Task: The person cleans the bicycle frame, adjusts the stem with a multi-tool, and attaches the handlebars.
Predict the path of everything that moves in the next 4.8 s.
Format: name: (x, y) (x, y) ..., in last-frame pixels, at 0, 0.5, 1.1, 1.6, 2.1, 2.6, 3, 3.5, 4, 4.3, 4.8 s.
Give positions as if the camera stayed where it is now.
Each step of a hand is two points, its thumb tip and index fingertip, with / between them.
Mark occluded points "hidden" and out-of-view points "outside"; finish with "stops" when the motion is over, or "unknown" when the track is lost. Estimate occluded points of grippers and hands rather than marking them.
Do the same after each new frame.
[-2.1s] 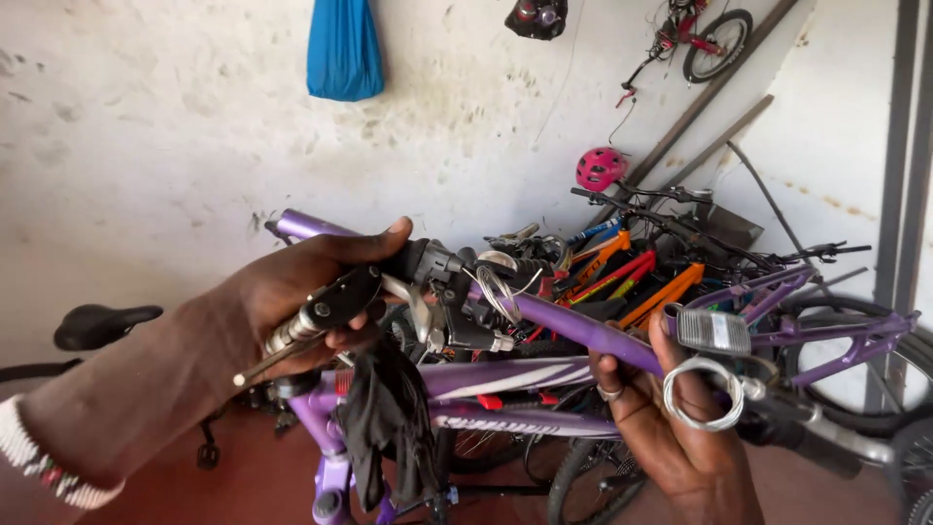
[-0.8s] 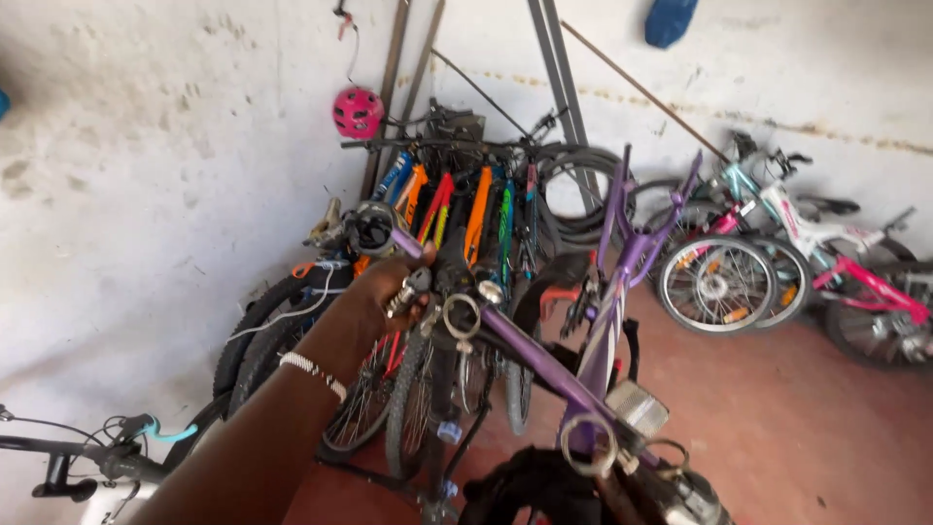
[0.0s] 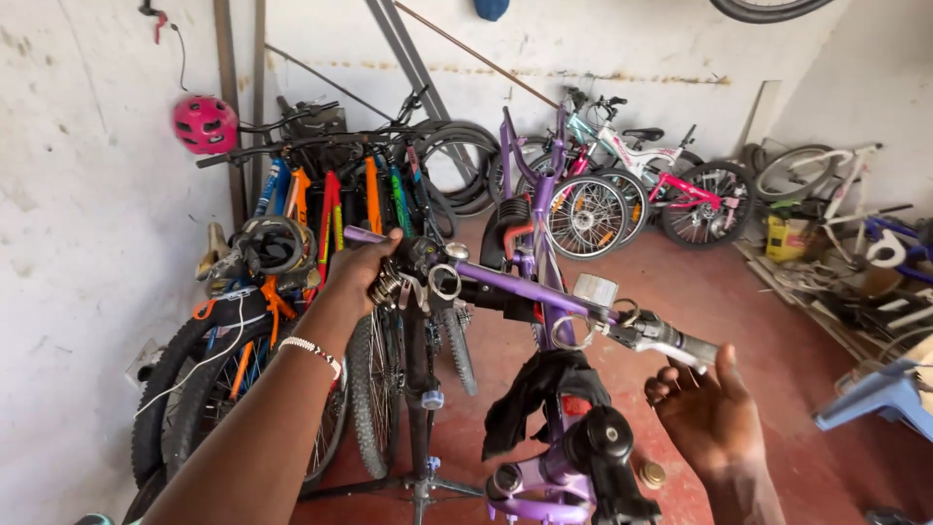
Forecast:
purple handlebar with brake levers and grip: (522, 289) (527, 290) (525, 288) (535, 311) (545, 319) (553, 306) (546, 328) (534, 325) (504, 335) (487, 336) (484, 347)
folding multi-tool: (385, 286) (376, 312) (399, 347) (380, 302) (394, 292) (404, 323) (404, 332) (404, 329) (395, 340) (394, 340) (379, 349)
left hand: (395, 235)/(390, 249) (352, 272)/(368, 280) (360, 287)/(374, 306) (367, 249)/(377, 250) (388, 234)/(383, 254) (394, 258)/(407, 264) (394, 254)/(401, 278) (392, 259)/(400, 268) (377, 275)/(382, 279) (357, 271)/(375, 287) (352, 293)/(379, 290)
right hand: (734, 347)/(700, 357) (776, 350)/(701, 354) (711, 270)/(675, 292) (729, 364)/(711, 343) (740, 410)/(731, 348) (780, 347)/(743, 328) (763, 423)/(735, 369) (725, 460)/(712, 408) (674, 501)/(665, 421) outside/(742, 420) (741, 430)/(655, 424)

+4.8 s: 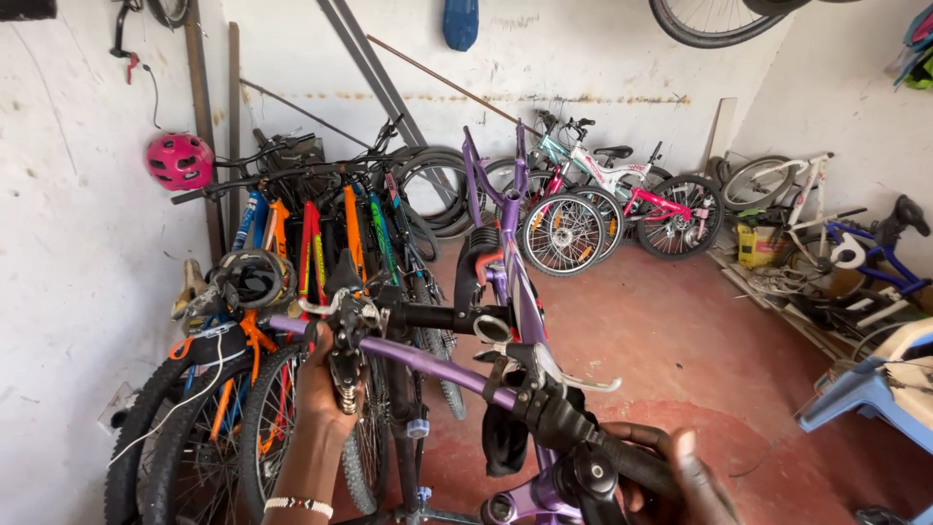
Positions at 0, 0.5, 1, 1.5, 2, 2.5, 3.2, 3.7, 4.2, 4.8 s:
purple handlebar with brake levers and grip: (445, 370) (460, 334) (463, 345) (462, 331) stops
folding multi-tool: (345, 379) (361, 353) (353, 381) (382, 417) (415, 466) outside outside outside outside outside
left hand: (317, 325)/(345, 322) (346, 310)/(354, 292) (335, 320)/(351, 317) (341, 371)/(356, 367) (358, 425)/(376, 430) outside outside outside outside outside
right hand: (681, 434)/(609, 435) (639, 479)/(628, 436) (656, 472)/(638, 431) (629, 474)/(615, 484) (478, 506)/(467, 474) (472, 512)/(452, 514) outside outside outside outside

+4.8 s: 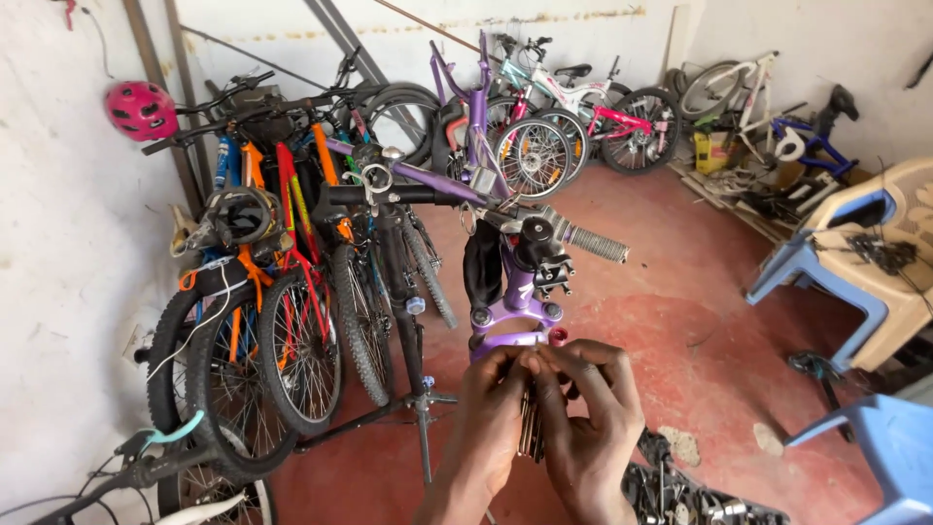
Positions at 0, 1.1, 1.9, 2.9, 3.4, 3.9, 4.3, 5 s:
folding multi-tool: (531, 419) (591, 343) (589, 342) (590, 342) (575, 356) (567, 350) (558, 353) (573, 347)
left hand: (531, 361)/(547, 366) (557, 308)/(569, 293) (541, 305)/(554, 303) (637, 398)/(633, 373) (594, 390)/(536, 360) (584, 361)/(581, 342) (534, 345)/(572, 326) (548, 332)/(595, 329)
right hand: (533, 372)/(540, 355) (571, 347)/(579, 352) (600, 317)/(569, 311) (602, 334)/(578, 351) (584, 310)/(554, 335) (590, 281)/(564, 310) (576, 292)/(558, 317) (586, 300)/(555, 306)

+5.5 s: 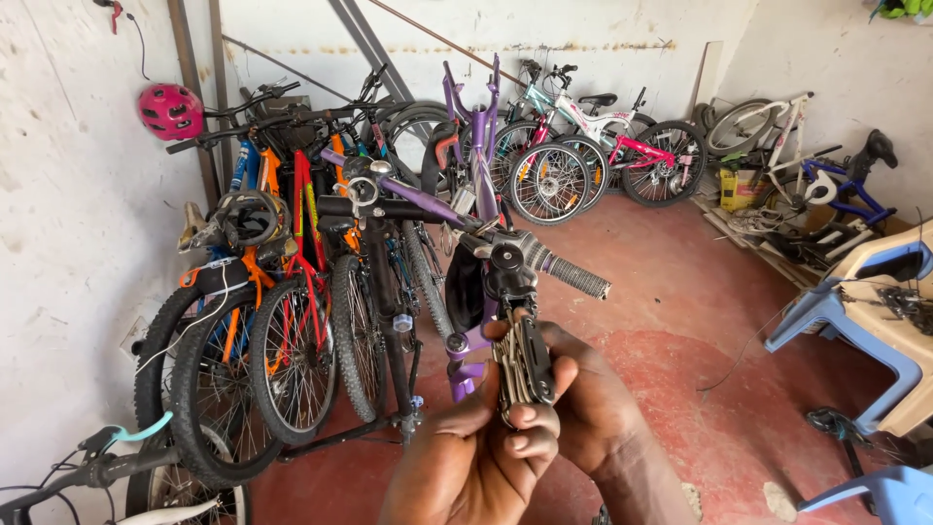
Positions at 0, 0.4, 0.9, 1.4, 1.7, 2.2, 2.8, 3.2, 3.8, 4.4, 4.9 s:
folding multi-tool: (523, 372) (526, 381) (512, 354) (505, 369) (496, 365) (493, 376) (441, 325) (462, 332) stops
left hand: (493, 369)/(534, 344) (489, 395)/(525, 404) (495, 381)/(537, 365) (514, 376)/(546, 408) (528, 362)/(501, 362) (497, 369)/(533, 354) (476, 317)/(453, 321) (491, 330)/(471, 330) stops
right hand: (541, 322)/(493, 330) (515, 330)/(492, 329) (545, 296)/(501, 320) (523, 301)/(493, 324) (524, 304)/(496, 328) (524, 304)/(493, 321) (523, 289)/(514, 310) (504, 308)/(520, 303) (523, 303)/(523, 324) (531, 291)/(522, 322) (529, 289)/(540, 324)

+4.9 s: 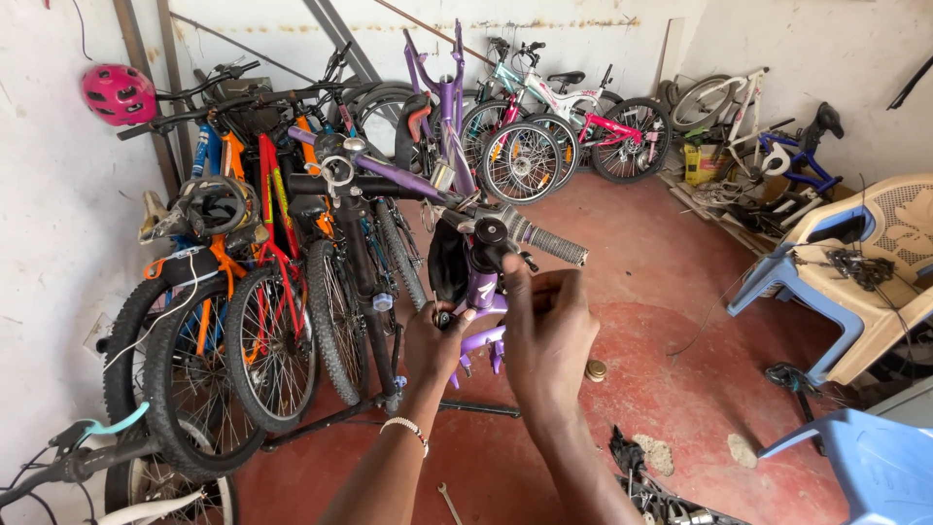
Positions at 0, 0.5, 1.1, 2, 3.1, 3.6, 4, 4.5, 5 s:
folding multi-tool: (443, 316) (445, 320) (446, 320) (443, 319) (427, 308) (480, 236) (487, 234) (485, 282) (484, 285)
left hand: (473, 317)/(455, 313) (473, 318)/(455, 315) (473, 318)/(455, 315) (471, 318)/(454, 316) (448, 293)/(438, 295) (522, 238)/(491, 228) (517, 239)/(505, 234) (515, 240)/(497, 233) (511, 245)/(496, 239)
right hand: (514, 264)/(525, 298) (510, 276)/(514, 309) (513, 281)/(515, 296) (505, 289)/(515, 281) (523, 272)/(521, 307) (508, 284)/(513, 293) (536, 266)/(515, 302) (524, 293)/(532, 295) (532, 281)/(528, 306)

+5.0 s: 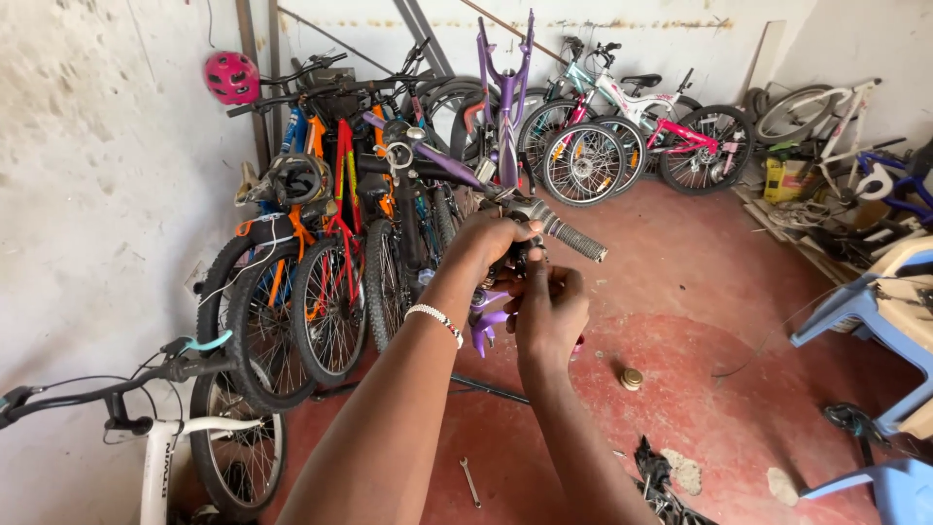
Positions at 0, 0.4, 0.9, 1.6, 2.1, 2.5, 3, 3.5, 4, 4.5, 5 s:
left hand: (531, 224)/(520, 218) (553, 233)/(527, 226) (532, 227)/(515, 222) (538, 223)/(520, 223) (533, 211)/(518, 221) stops
right hand: (536, 252)/(533, 276) (525, 259)/(529, 276) (560, 254)/(540, 275) (538, 262)/(544, 274) (560, 236)/(543, 265) (540, 252)/(546, 262) (540, 244)/(541, 265) (542, 244)/(547, 267) (540, 248)/(543, 265) (545, 239)/(540, 268) (543, 236)/(537, 269)

